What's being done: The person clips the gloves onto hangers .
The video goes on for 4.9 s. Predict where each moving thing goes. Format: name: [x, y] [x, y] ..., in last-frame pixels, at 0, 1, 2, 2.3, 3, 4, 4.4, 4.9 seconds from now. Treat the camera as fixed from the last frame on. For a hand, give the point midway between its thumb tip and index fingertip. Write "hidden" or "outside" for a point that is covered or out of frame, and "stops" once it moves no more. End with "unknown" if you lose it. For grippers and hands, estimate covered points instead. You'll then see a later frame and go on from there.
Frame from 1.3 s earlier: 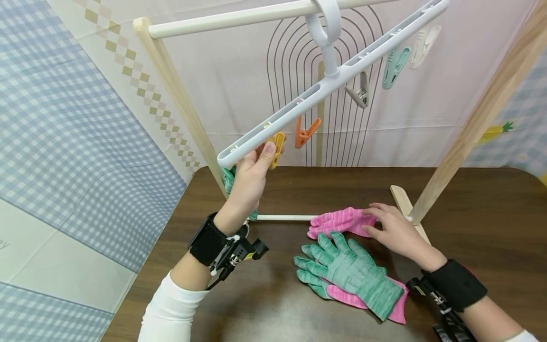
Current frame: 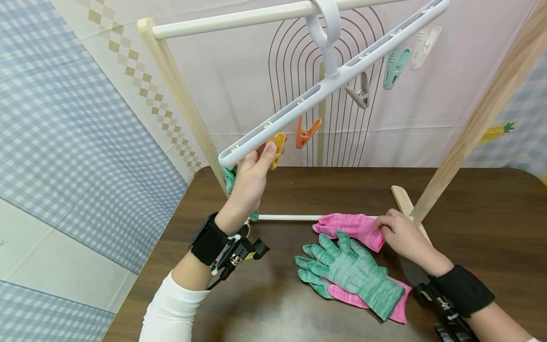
pink glove: [351, 228] [351, 229] [356, 221] [355, 222] [350, 220] [332, 216] [325, 214] [319, 212]
right hand: [379, 226] [375, 224] [373, 211] [372, 208] [366, 203] [347, 197] [339, 197] [332, 193]

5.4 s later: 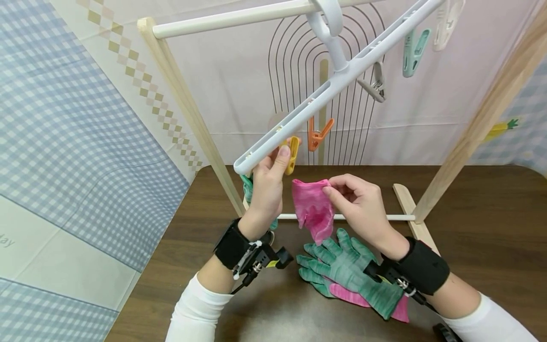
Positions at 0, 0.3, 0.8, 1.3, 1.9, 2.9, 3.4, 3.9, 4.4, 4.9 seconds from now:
pink glove: [314, 208] [311, 206] [309, 204] [306, 198] [303, 195] stops
right hand: [328, 189] [325, 186] [324, 184] [320, 180] [315, 175] [317, 175] [318, 177] [319, 183] [327, 192] [332, 204]

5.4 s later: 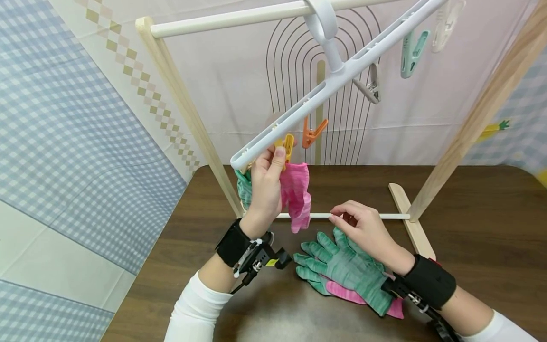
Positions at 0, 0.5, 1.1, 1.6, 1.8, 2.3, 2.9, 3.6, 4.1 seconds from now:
white hanger with colored clips: [338, 77] [335, 78] [331, 77] [326, 78] stops
right hand: [333, 217] [336, 231] [338, 240] [340, 244] [341, 246] [342, 255] [344, 262] stops

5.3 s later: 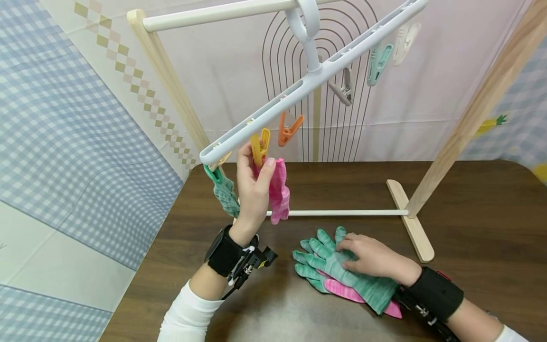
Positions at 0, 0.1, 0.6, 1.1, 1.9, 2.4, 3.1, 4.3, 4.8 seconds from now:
pink glove: [278, 190] [277, 190] [274, 190] [270, 189] [263, 184] [263, 181] [269, 169] stops
left hand: [267, 149] [266, 150] [259, 154] [255, 159] [261, 174] [272, 178] [281, 169] [275, 138] [277, 131]

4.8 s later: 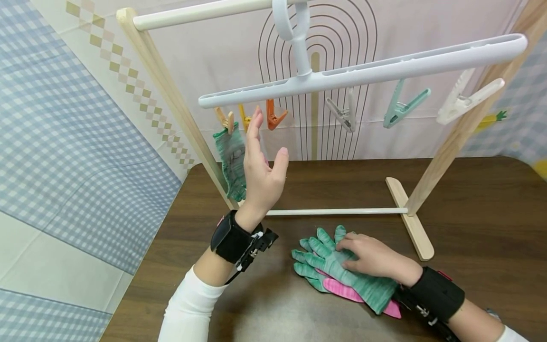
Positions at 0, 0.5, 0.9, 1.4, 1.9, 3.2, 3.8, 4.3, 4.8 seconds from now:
left hand: [273, 130] [275, 126] [277, 121] [275, 117] [279, 113] [292, 105] [293, 107] [293, 110] [291, 112]

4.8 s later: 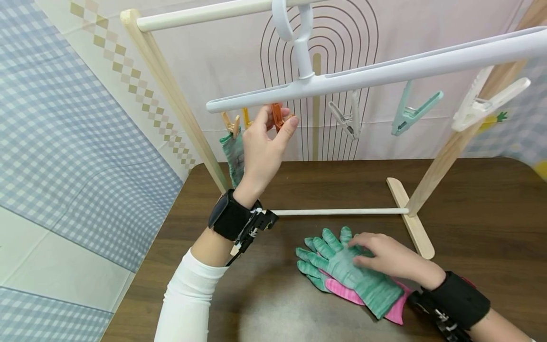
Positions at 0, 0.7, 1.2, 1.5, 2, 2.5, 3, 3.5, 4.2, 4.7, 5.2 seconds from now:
pink glove: [348, 294] [348, 294] [348, 294] [349, 295] [348, 296] [345, 297] [340, 296] [333, 295] [332, 293] [381, 292] [381, 273]
right hand: [352, 254] [380, 261] [392, 278] [394, 280] [396, 285] [397, 293] [390, 293] [386, 297] [386, 294] [375, 273] [383, 254]

